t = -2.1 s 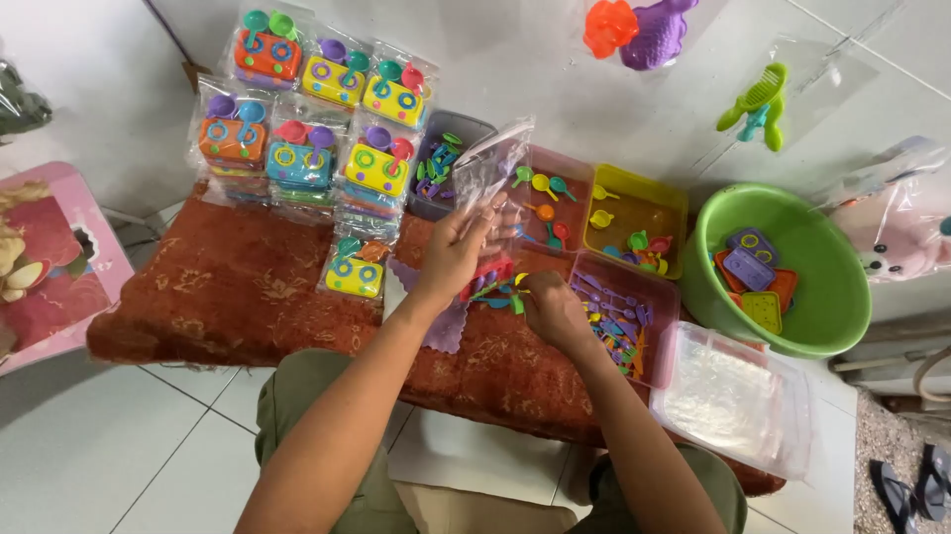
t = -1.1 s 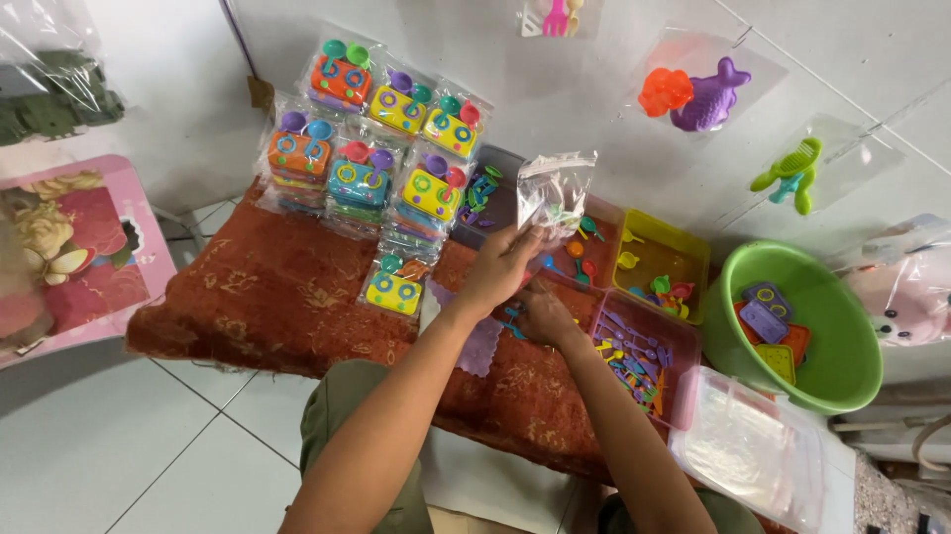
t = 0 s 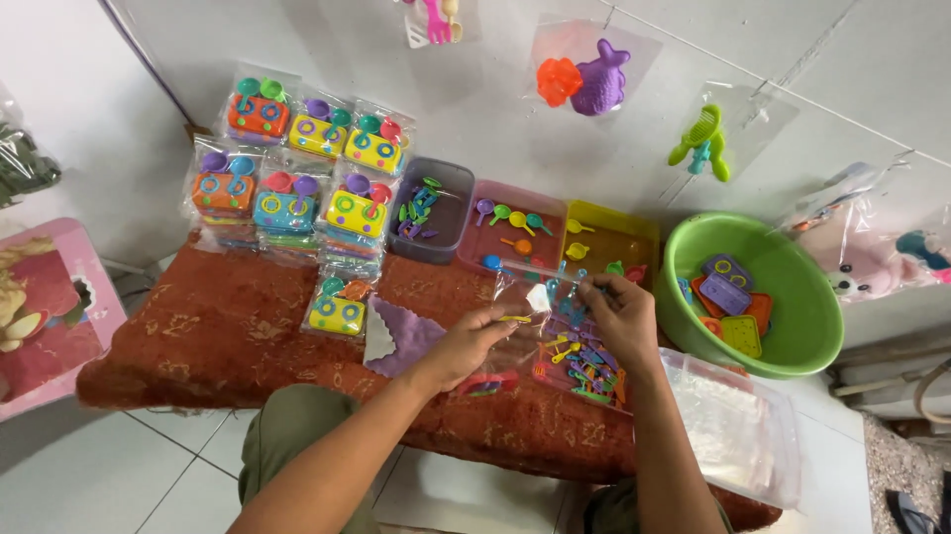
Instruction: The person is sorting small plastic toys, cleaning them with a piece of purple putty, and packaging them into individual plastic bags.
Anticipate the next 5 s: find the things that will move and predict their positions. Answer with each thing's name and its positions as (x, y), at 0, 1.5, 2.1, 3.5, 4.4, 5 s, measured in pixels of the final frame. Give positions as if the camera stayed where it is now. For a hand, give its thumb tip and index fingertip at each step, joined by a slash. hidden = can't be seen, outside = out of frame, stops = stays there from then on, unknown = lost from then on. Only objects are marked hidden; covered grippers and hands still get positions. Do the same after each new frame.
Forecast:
clear plastic bag with red toy stove: (520, 323) (525, 334) (525, 328) (557, 323) (512, 532) (519, 518)
bunch of blue toy utensils: (569, 300) (547, 294) (535, 303) (559, 302) outside outside
left hand: (516, 326)/(528, 312) (537, 330)/(549, 318) (541, 329)/(549, 310) (530, 372)/(538, 357) outside outside
right hand: (584, 287)/(583, 285) (563, 306)/(567, 295) (566, 294)/(585, 252) (575, 295)/(569, 286) (566, 484)/(553, 451) outside/(538, 514)

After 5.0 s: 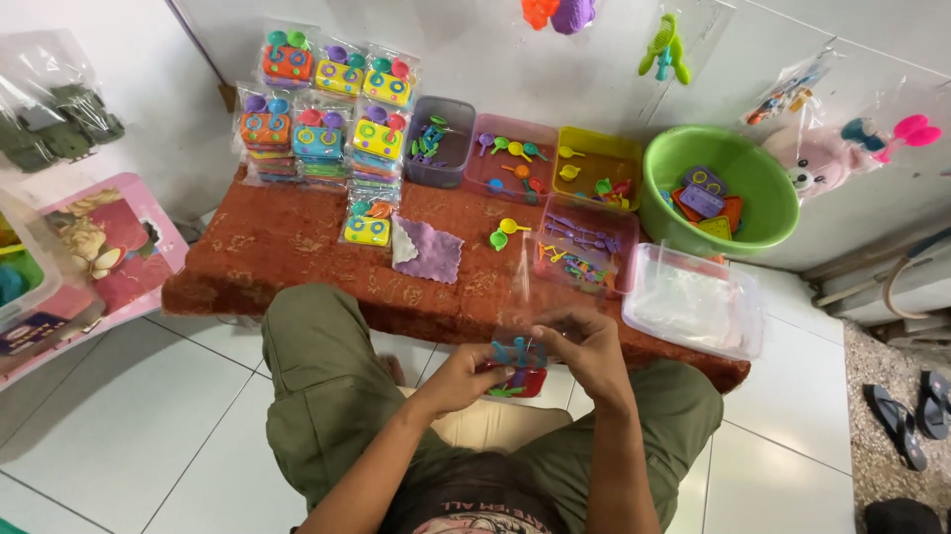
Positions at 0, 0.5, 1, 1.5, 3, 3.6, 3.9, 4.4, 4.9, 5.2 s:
clear plastic bag with red toy stove: (523, 326) (524, 341) (529, 330) (521, 333) (531, 325) (522, 328) (522, 325) (501, 301) (449, 321) (436, 304)
bunch of blue toy utensils: (517, 353) (511, 346) (529, 348) (511, 351) (510, 356) (508, 355) (507, 378) (480, 359) (458, 344) (452, 345)
left hand: (519, 373)/(532, 359) (512, 366)/(523, 359) (506, 367)/(523, 364) (491, 347)/(518, 346) (512, 379)/(518, 361) (504, 366)/(510, 347) (489, 351)/(516, 348) (503, 358)/(461, 306) (445, 321)/(464, 331) (434, 309)/(453, 294)
right hand: (530, 332)/(537, 319) (517, 339)/(533, 308) (503, 356)/(519, 311) (535, 326)/(536, 314) (530, 331)/(535, 326) (529, 328)/(531, 322) (535, 325)/(537, 315) (498, 311)/(496, 303) (488, 237)/(490, 235) (499, 250)/(496, 241)

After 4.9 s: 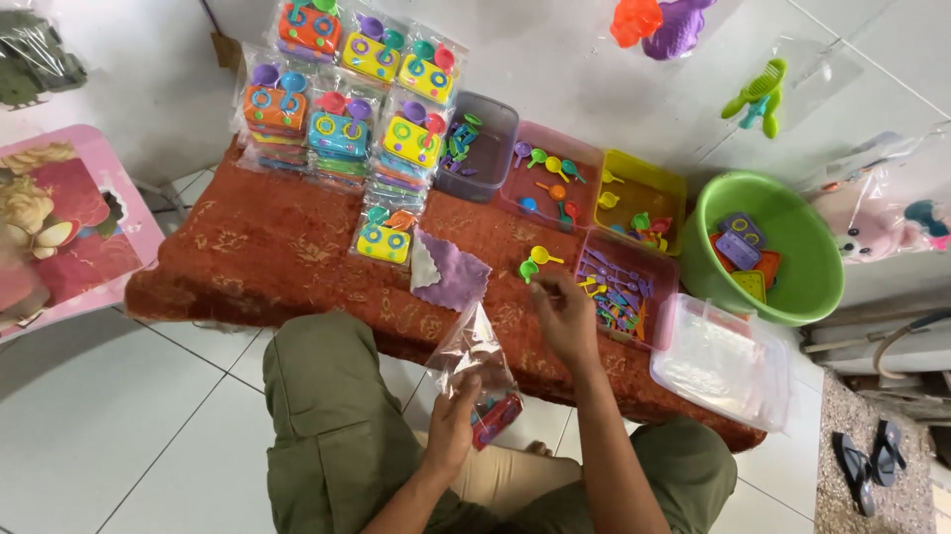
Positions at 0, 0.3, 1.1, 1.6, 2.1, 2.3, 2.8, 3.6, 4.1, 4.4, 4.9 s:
clear plastic bag with red toy stove: (478, 378) (470, 362) (559, 315) (595, 245) (596, 234) (589, 239) (576, 250) (577, 262) (574, 265) (576, 263) (581, 254)
bunch of blue toy utensils: (487, 406) (486, 414) (546, 370) (576, 289) (581, 275) hidden hidden hidden hidden hidden hidden
small green toy pot: (528, 270) (520, 269) (586, 231) (646, 190) (641, 184) (641, 189) (635, 204) (634, 206) (617, 221) (609, 238) (602, 245)
left hand: (476, 380)/(494, 389) (471, 372)/(487, 348) (571, 326)/(577, 304) (617, 268)/(619, 250) (613, 219)/(625, 202) (609, 226)/(617, 221) (598, 239)/(596, 236) (591, 234)/(601, 232) (591, 230)/(596, 228) (589, 229)/(592, 227) (588, 222)/(590, 217)
right hand: (535, 287)/(533, 282) (525, 281)/(521, 270) (656, 215)/(579, 227) (633, 204)/(635, 204) (628, 200)/(634, 197) (629, 204)/(636, 200) (619, 216)/(630, 215) (605, 232)/(627, 207) (606, 234)/(618, 225) (603, 230)/(612, 225) (612, 227)/(618, 225)

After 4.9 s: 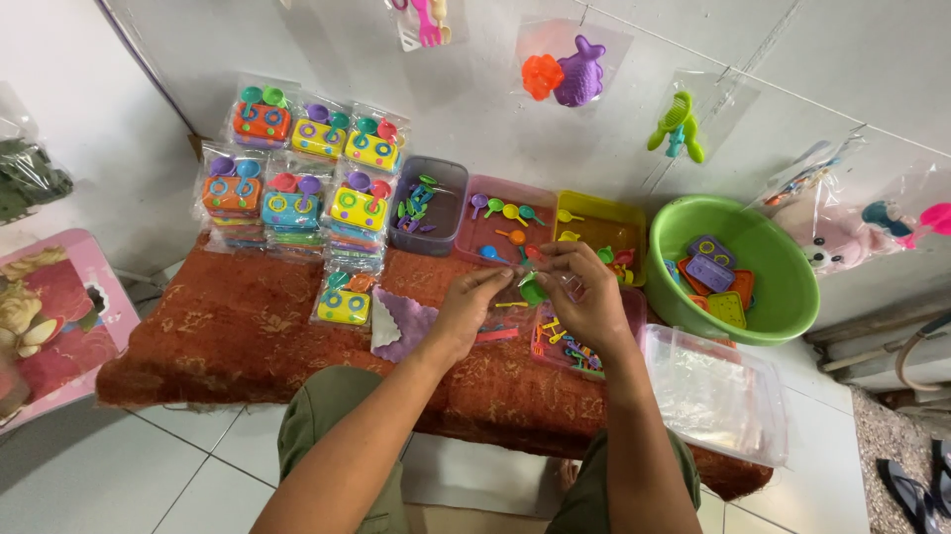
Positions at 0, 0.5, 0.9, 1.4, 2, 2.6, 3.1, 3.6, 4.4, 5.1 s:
clear plastic bag with red toy stove: (513, 301) (517, 296) (557, 296) (516, 249) (468, 221) (473, 241) (525, 288) (540, 302) (533, 287) (537, 272)
small green toy pot: (530, 291) (524, 301) (540, 319) (518, 288) (448, 256) (443, 270) (485, 312) (494, 326) (495, 316) (494, 306)
small yellow toy frying pan: (510, 304) (510, 304) (510, 304) hidden hidden (496, 294) (630, 210) (594, 244) (567, 252) (545, 263)
left hand: (514, 269)/(519, 263) (511, 263)/(520, 257) (528, 350)/(520, 273) (503, 309)/(497, 297) (468, 271)/(461, 261) (466, 288)/(456, 285) (496, 335)/(496, 323) (503, 355)/(500, 340) (505, 344)/(504, 329) (509, 332)/(506, 317)
right hand: (537, 272)/(542, 269) (536, 280)/(546, 260) (569, 260)/(588, 244) (618, 219)/(567, 218) (497, 318)/(489, 300) (504, 286)/(506, 276) (648, 212)/(656, 206) (600, 239)/(602, 229) (571, 251)/(574, 238) (563, 258)/(596, 208)

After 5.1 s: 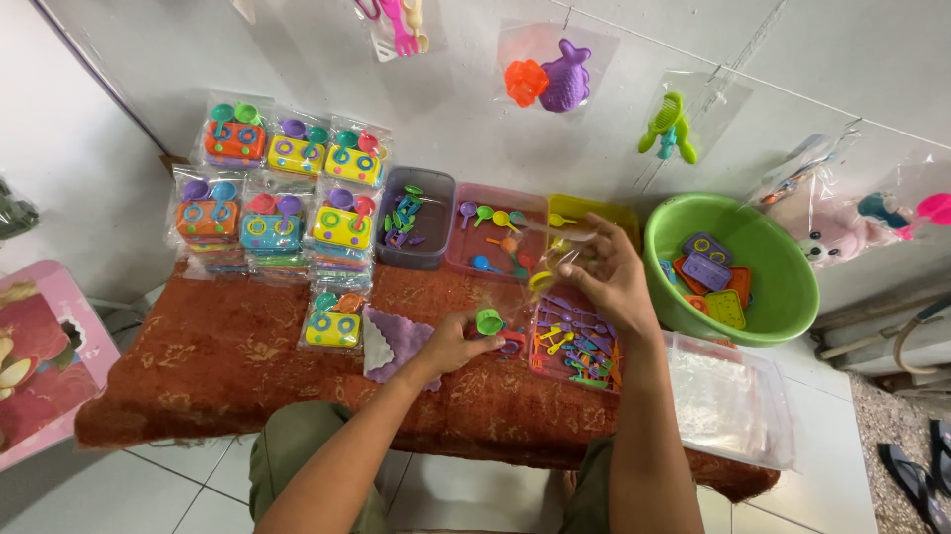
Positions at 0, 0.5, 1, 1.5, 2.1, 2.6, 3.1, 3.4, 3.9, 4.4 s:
clear plastic bag with red toy stove: (532, 285) (530, 283) (527, 275) (512, 273) (500, 269) (502, 251) (497, 253) (496, 253) (493, 253) (486, 252)
small green toy pot: (489, 320) (488, 316) (491, 314) (485, 314) (473, 297) (477, 291) (476, 293) (478, 289) (476, 290) (470, 291)
small yellow toy frying pan: (541, 280) (532, 278) (512, 302) (509, 311) (499, 293) (502, 292) (502, 295) (503, 298) (500, 299) (491, 292)
left hand: (506, 347)/(502, 331) (508, 340)/(508, 317) (510, 338)/(509, 315) (510, 331)/(507, 312) (498, 310)/(495, 299) (486, 325)/(481, 271) (489, 322)/(478, 273) (490, 313)/(475, 273) (484, 309)/(474, 271) (461, 282)/(465, 272)
right hand: (558, 271)/(589, 217) (533, 260)/(535, 260) (538, 259)/(536, 260) (506, 297)/(512, 298) (514, 311)/(502, 273) (510, 287)/(508, 277) (498, 289)/(499, 273) (501, 289)/(505, 279) (496, 291)/(499, 281) (498, 278)/(501, 269)

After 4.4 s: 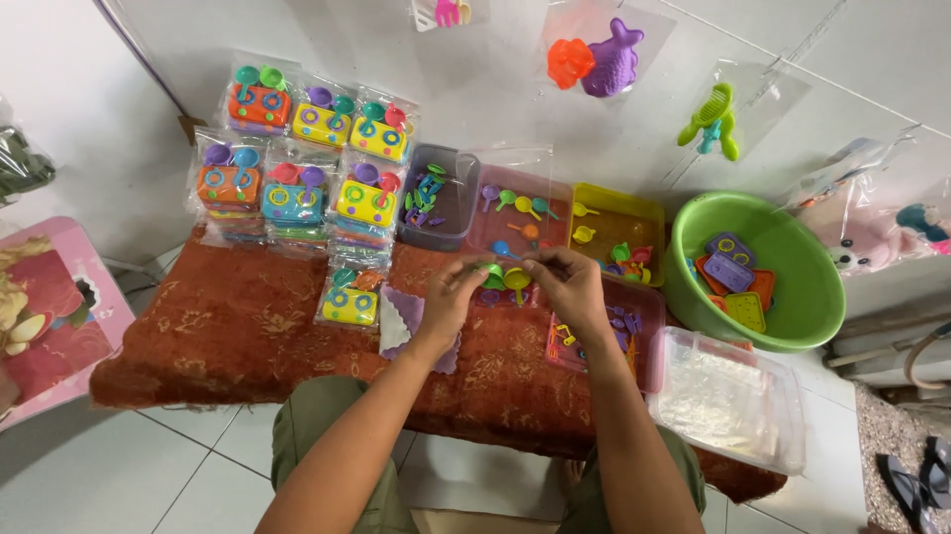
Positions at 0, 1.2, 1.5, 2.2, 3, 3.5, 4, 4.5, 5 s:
clear plastic bag with red toy stove: (513, 237) (490, 252) (493, 268) (503, 281) (490, 270) (353, 278) (358, 290) (359, 276) (345, 296)
small green toy pot: (493, 276) (472, 275) (480, 270) (493, 283) (473, 258) (342, 255) (343, 275) stops
small yellow toy frying pan: (516, 279) (492, 283) (499, 276) (517, 284) (494, 267) (366, 267) (367, 287) stops
purple cloth-like putty piece: (407, 325) (407, 325) (407, 325) (407, 325) (407, 325) (407, 325) (407, 325) (407, 325) (416, 344)
left hand: (486, 267)/(490, 257) (463, 257)/(446, 240) (473, 264)/(467, 245) (488, 282)/(475, 246) (476, 281)/(460, 251) (347, 274)/(324, 253) (340, 286)/(339, 287) (380, 296)/(329, 260) (405, 301)/(367, 286)
right hand: (524, 265)/(527, 256) (523, 259)/(530, 243) (517, 264)/(526, 244) (527, 261)/(532, 250) (511, 282)/(527, 241) (550, 273)/(564, 240) (552, 273)/(564, 249) (546, 279)/(564, 244) (538, 283)/(554, 245)

